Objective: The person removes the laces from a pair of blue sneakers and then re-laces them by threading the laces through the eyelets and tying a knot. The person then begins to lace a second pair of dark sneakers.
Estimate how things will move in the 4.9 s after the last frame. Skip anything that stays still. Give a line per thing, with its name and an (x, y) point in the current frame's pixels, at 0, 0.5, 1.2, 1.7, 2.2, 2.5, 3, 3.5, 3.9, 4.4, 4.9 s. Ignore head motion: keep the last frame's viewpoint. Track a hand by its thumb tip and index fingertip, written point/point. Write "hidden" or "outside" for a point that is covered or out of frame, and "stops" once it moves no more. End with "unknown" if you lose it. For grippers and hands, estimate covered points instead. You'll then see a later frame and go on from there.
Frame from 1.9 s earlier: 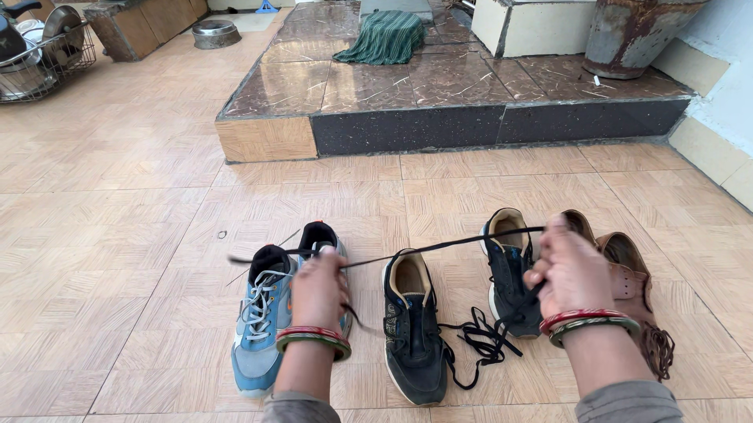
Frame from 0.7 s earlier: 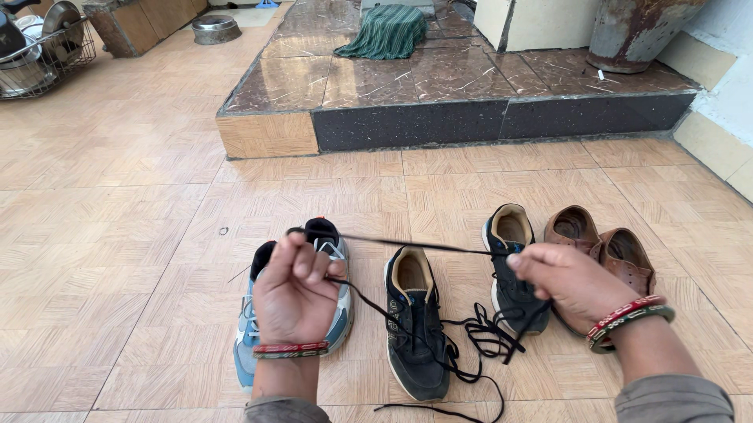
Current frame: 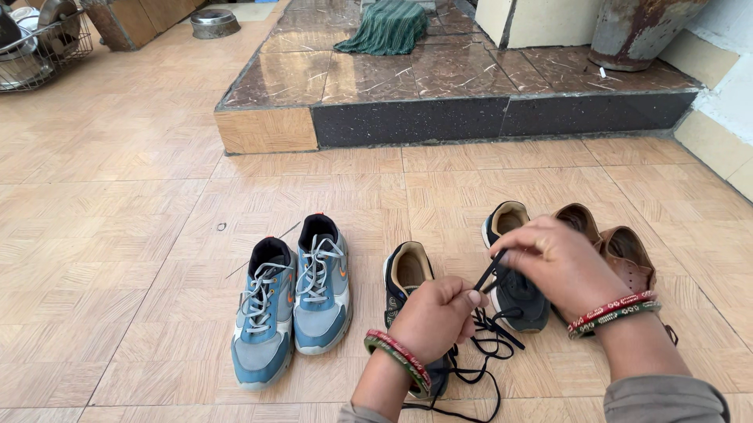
black shoelace: (482, 284) (557, 335) (438, 320) (376, 315) (441, 385) (453, 406) (437, 412) (454, 405) (456, 411) (439, 411) (373, 374)
dark sneaker with tan lining: (409, 300) (409, 300) (409, 300) (409, 300) (409, 300) (412, 313) (413, 318) (414, 316) (414, 316) (418, 317) (414, 322)
left hand: (480, 294)/(486, 307) (507, 377)/(520, 380) (413, 290)/(411, 276) (264, 302)/(277, 299) (340, 287)/(343, 281) (405, 326)/(406, 326) (386, 309)/(389, 312) (427, 289)/(430, 293) (410, 296)/(411, 300) (405, 314)/(406, 313) (372, 259)/(370, 255)
right hand: (504, 257)/(496, 254) (545, 231)/(527, 224) (447, 329)/(446, 322) (478, 326)/(481, 342) (464, 363)/(468, 367) (440, 350)/(440, 337) (432, 352)/(431, 338) (438, 295)/(423, 302) (428, 315)/(422, 321) (436, 358)/(437, 343) (433, 365)/(435, 347)

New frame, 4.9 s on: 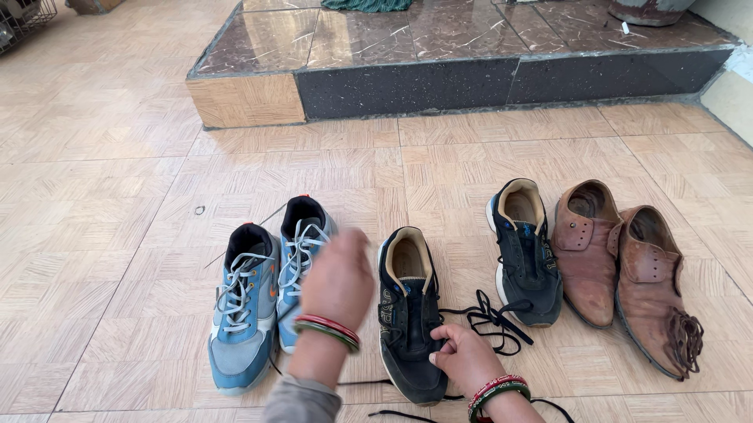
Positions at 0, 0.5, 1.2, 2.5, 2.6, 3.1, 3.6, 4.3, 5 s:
black shoelace: (362, 382) (289, 371) (286, 374) (295, 380) (294, 379) (295, 381) (295, 381) (299, 381) (304, 375)
dark sneaker with tan lining: (411, 315) (416, 310) (412, 308) (410, 306) (411, 303) (406, 303) (400, 300) (406, 298) (438, 288)
left hand: (360, 248)/(358, 243) (410, 349)/(407, 343) (403, 346)/(411, 343) (419, 354)/(415, 341) (420, 354)/(415, 338) (414, 339)/(420, 338) (416, 333)/(420, 332) (421, 338)/(426, 335) (440, 335)/(434, 333)
right hand: (431, 360)/(434, 339) (432, 358)/(432, 341) (432, 356)/(431, 337) (431, 354)/(433, 334) (431, 354)/(434, 334) (426, 351)/(435, 334) (433, 336)/(439, 334) (436, 318)/(444, 330) (460, 330)/(460, 341)

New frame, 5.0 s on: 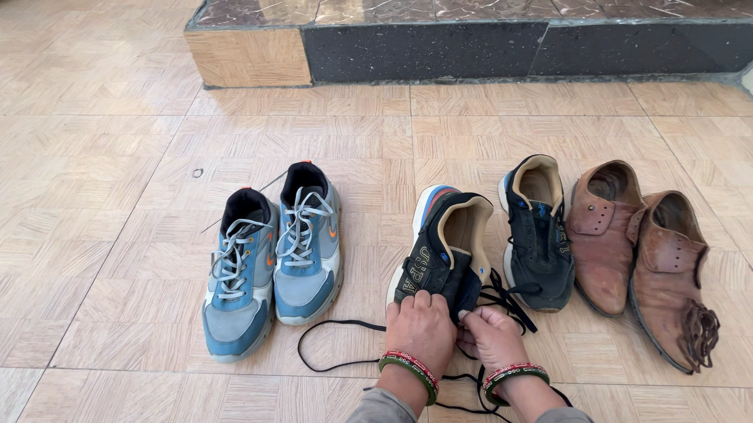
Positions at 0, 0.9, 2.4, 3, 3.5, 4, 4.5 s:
black shoelace: (300, 348) (309, 338) (416, 371) (479, 297) (443, 300) (435, 298) (439, 295)
dark sneaker with tan lining: (444, 267) (438, 267) (427, 274) (443, 282) (443, 282) (443, 282) (438, 277)
left hand: (443, 315)/(436, 313) (432, 307)/(442, 307) (397, 287)/(415, 275) (387, 318)/(389, 318) (421, 312)/(421, 315) (389, 277)/(375, 288) (402, 295)/(381, 302)
right hand: (463, 311)/(462, 322) (450, 321)/(456, 306) (466, 286)/(470, 281) outside (475, 305)/(483, 296) (485, 281)/(484, 292) (580, 209)/(576, 223)

